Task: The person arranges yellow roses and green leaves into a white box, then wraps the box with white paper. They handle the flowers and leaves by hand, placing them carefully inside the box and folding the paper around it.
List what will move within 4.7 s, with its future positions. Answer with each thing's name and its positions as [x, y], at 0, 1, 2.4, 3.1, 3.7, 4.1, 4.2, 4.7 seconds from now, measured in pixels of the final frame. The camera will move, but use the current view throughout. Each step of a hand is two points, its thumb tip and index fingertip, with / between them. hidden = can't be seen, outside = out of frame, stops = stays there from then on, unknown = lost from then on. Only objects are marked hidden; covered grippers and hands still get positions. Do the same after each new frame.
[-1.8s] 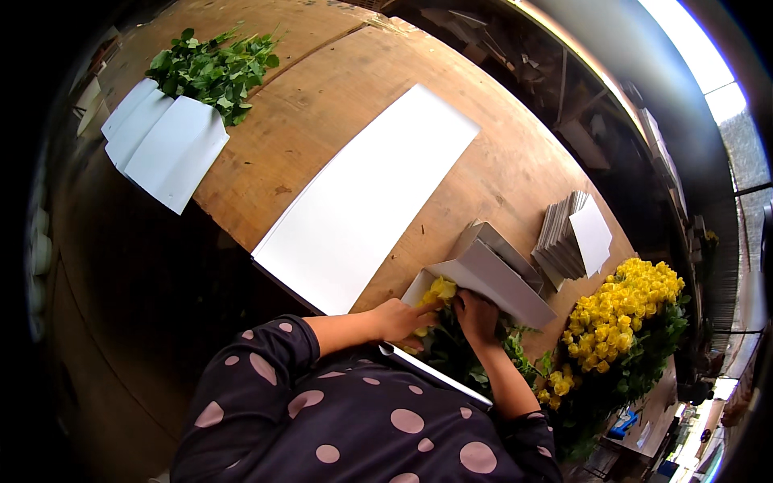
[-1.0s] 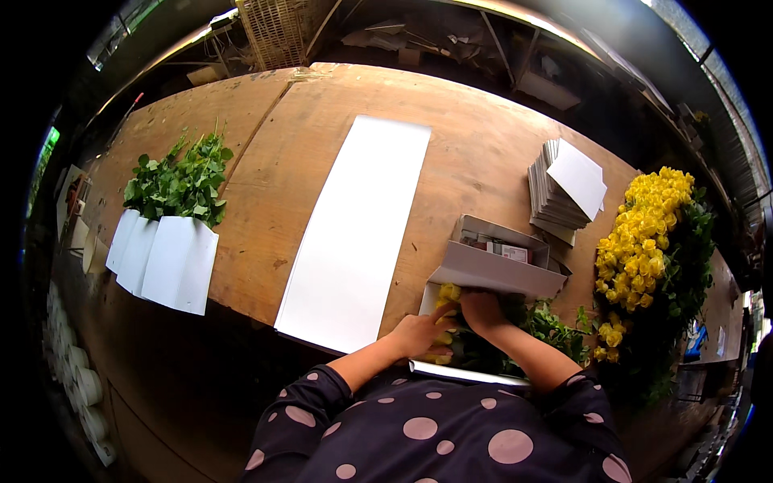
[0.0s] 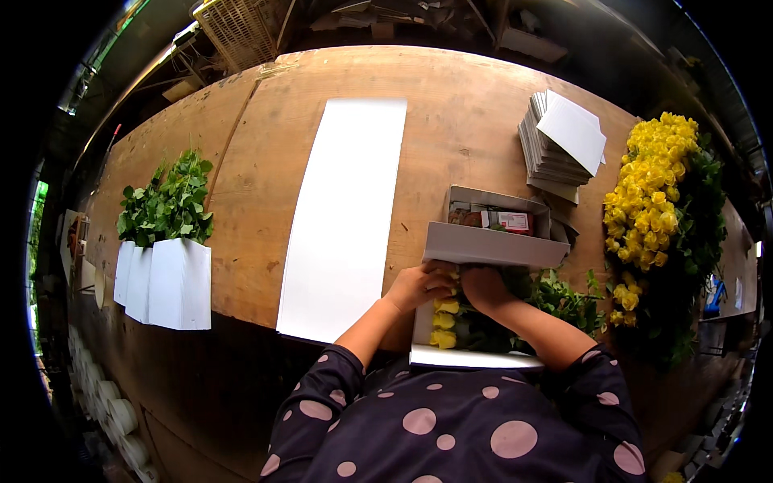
white wrapping paper sheet: [344, 215] [344, 215] [387, 170] [496, 229] [508, 238] [504, 240] stops
left hand: [446, 294]/[452, 285] [437, 295]/[439, 283] [216, 173]/[270, 129] [469, 227]/[444, 185] [479, 328]/[490, 287] unknown
right hand: [466, 280]/[467, 278] [457, 337]/[465, 330] [524, 272]/[516, 251] [516, 338]/[532, 341] [517, 336]/[531, 342] [517, 336]/[534, 338] [512, 317]/[526, 317] [435, 246]/[433, 209]

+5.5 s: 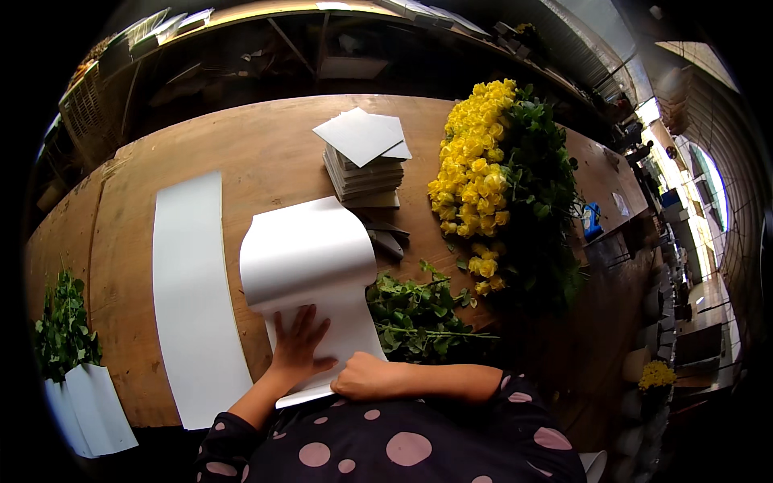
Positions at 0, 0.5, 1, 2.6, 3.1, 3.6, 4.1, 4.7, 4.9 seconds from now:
yellow rose: hidden [489, 255] [509, 241] [568, 233] [549, 177] [304, 378] [306, 381] [303, 385] [302, 387]
yellow rose: hidden hidden hidden hidden hidden [397, 208] [397, 208] [417, 204] [421, 200]
left hand: [332, 364]/[324, 324] [329, 364]/[321, 324] [327, 367]/[317, 327] [330, 363]/[320, 325] [337, 361]/[326, 324] [325, 347]/[330, 323] [318, 377]/[311, 375] [313, 380]/[306, 377] [312, 379]/[307, 376]
right hand: [342, 396]/[350, 384] [501, 253]/[498, 249] [513, 244]/[514, 233] [558, 226]/[569, 224] [552, 199]/[553, 190] [331, 376]/[328, 370] [328, 377]/[327, 376] [423, 218]/[431, 211] [442, 215]/[436, 208]

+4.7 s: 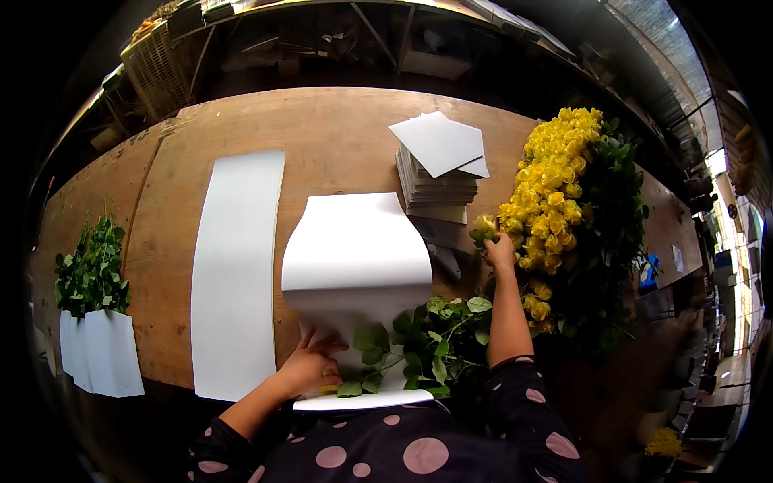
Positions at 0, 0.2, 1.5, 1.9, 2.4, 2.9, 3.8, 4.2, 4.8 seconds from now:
white wrapping paper sheet: [358, 290] [358, 290] [358, 290] [353, 290] [351, 287] [341, 289] stops
yellow rose: [486, 226] [492, 227] [337, 356] [336, 362] [338, 364] [338, 362] [352, 361] [343, 365] [334, 366]
left hand: [340, 384]/[333, 379] [339, 383]/[335, 378] [343, 379]/[328, 351] [316, 377]/[306, 370] [317, 384]/[313, 388] [391, 411]/[355, 401] [399, 418]/[370, 411] [401, 413]/[366, 410] [388, 415]/[352, 393]
right hand: [489, 241]/[498, 235] [510, 247]/[506, 238] [364, 359]/[358, 347] [362, 382]/[359, 356] [368, 381]/[361, 360] [371, 379]/[364, 359] [382, 366]/[384, 356] [378, 364]/[368, 356] [363, 365]/[359, 360]

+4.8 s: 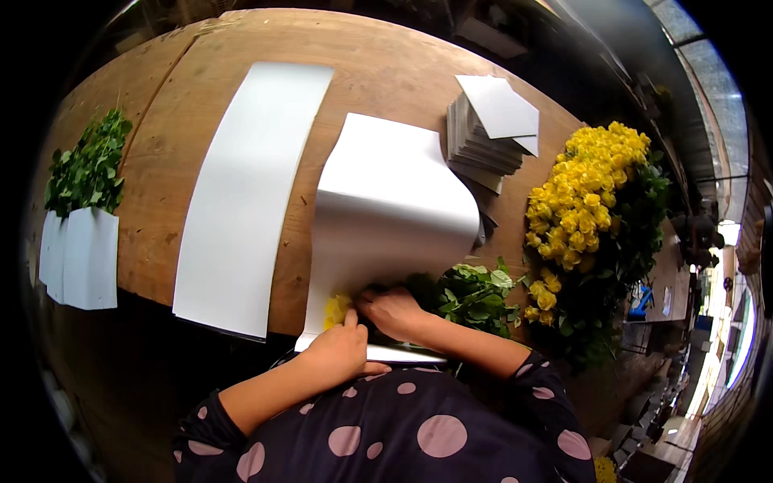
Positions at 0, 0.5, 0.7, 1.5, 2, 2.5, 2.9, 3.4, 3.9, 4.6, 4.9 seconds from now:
pair of yellow roses: hidden hidden hidden [562, 301] [604, 321] [582, 319] [569, 295] [553, 295] [643, 340] [631, 285] [574, 275]
left hand: [390, 372]/[353, 340] [374, 371]/[341, 340] [371, 369]/[338, 340] [365, 367]/[336, 341] [364, 368]/[337, 343] [367, 368]/[338, 343] [366, 368]/[337, 343] [365, 367]/[337, 341] [366, 365]/[337, 340] stops
right hand: [369, 310]/[365, 305] [560, 284]/[560, 281] [556, 300]/[560, 292] [568, 312]/[568, 303] [594, 316]/[598, 310] [578, 323]/[578, 317] [569, 304]/[574, 293] [564, 305]/[570, 295] [641, 336]/[646, 328] [635, 292]/[640, 284] [585, 285]/[583, 276]

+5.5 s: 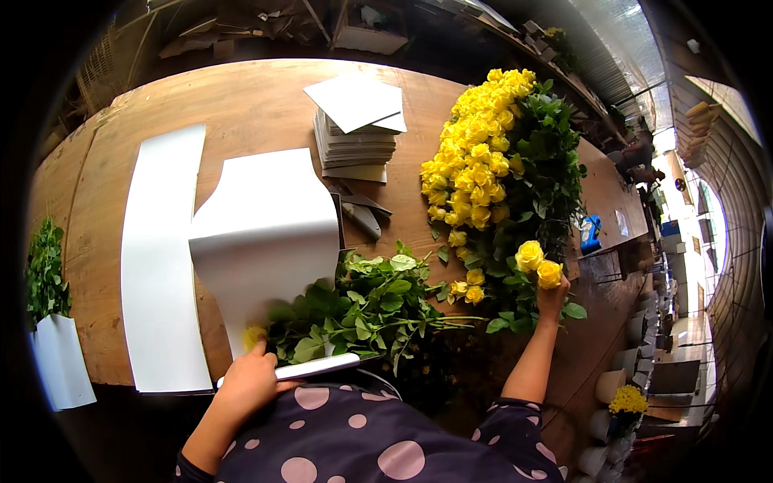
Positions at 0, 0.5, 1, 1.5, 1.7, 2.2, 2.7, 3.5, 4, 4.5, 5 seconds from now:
pair of yellow roses: [539, 264] [609, 301] [659, 240] [645, 187] [637, 170] [455, 232] [266, 316] [260, 309] [268, 310] [275, 303] [273, 305]
left hand: [296, 386]/[268, 371] [303, 386]/[270, 368] [308, 385]/[271, 368] [309, 387]/[272, 370] [307, 386]/[270, 369] [311, 383]/[277, 368] [316, 379]/[297, 369] [331, 356]/[292, 358] [335, 352]/[297, 354] [335, 347]/[296, 344] [327, 343]/[290, 336]
right hand: [542, 272]/[545, 265] [603, 298]/[610, 286] [639, 237]/[645, 229] [654, 201]/[664, 205] [654, 193]/[659, 190] [492, 229]/[491, 198] [295, 324]/[286, 294] [294, 319]/[275, 284] [304, 307]/[282, 281] [300, 306]/[295, 288] [292, 312]/[289, 294]

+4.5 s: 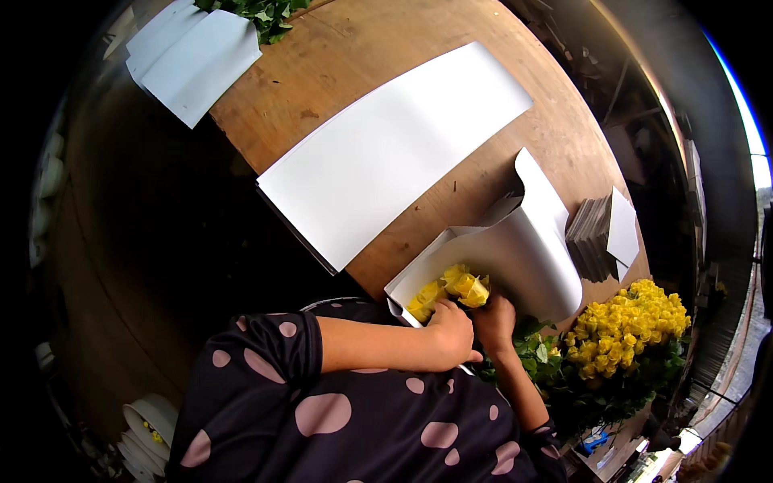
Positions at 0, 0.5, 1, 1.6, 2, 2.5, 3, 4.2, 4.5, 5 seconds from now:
pair of yellow roses: [466, 285] [459, 282] [456, 273] [441, 258] [478, 274] stops
yellow rose: hidden hidden hidden hidden [548, 408] [513, 400] [565, 442] outside [536, 481] hidden
left hand: [475, 362]/[444, 325] [469, 351]/[446, 315] [463, 350]/[437, 318] [437, 300]/[452, 287] [429, 299]/[440, 287] [425, 295]/[438, 285] [428, 294]/[442, 282] stops
right hand: [470, 303]/[480, 288] [457, 298]/[466, 283] [470, 292]/[474, 288] [450, 284]/[456, 270] [583, 371]/[583, 369] [526, 404]/[528, 400] [563, 438]/[573, 435] outside outside [524, 417]/[528, 412]

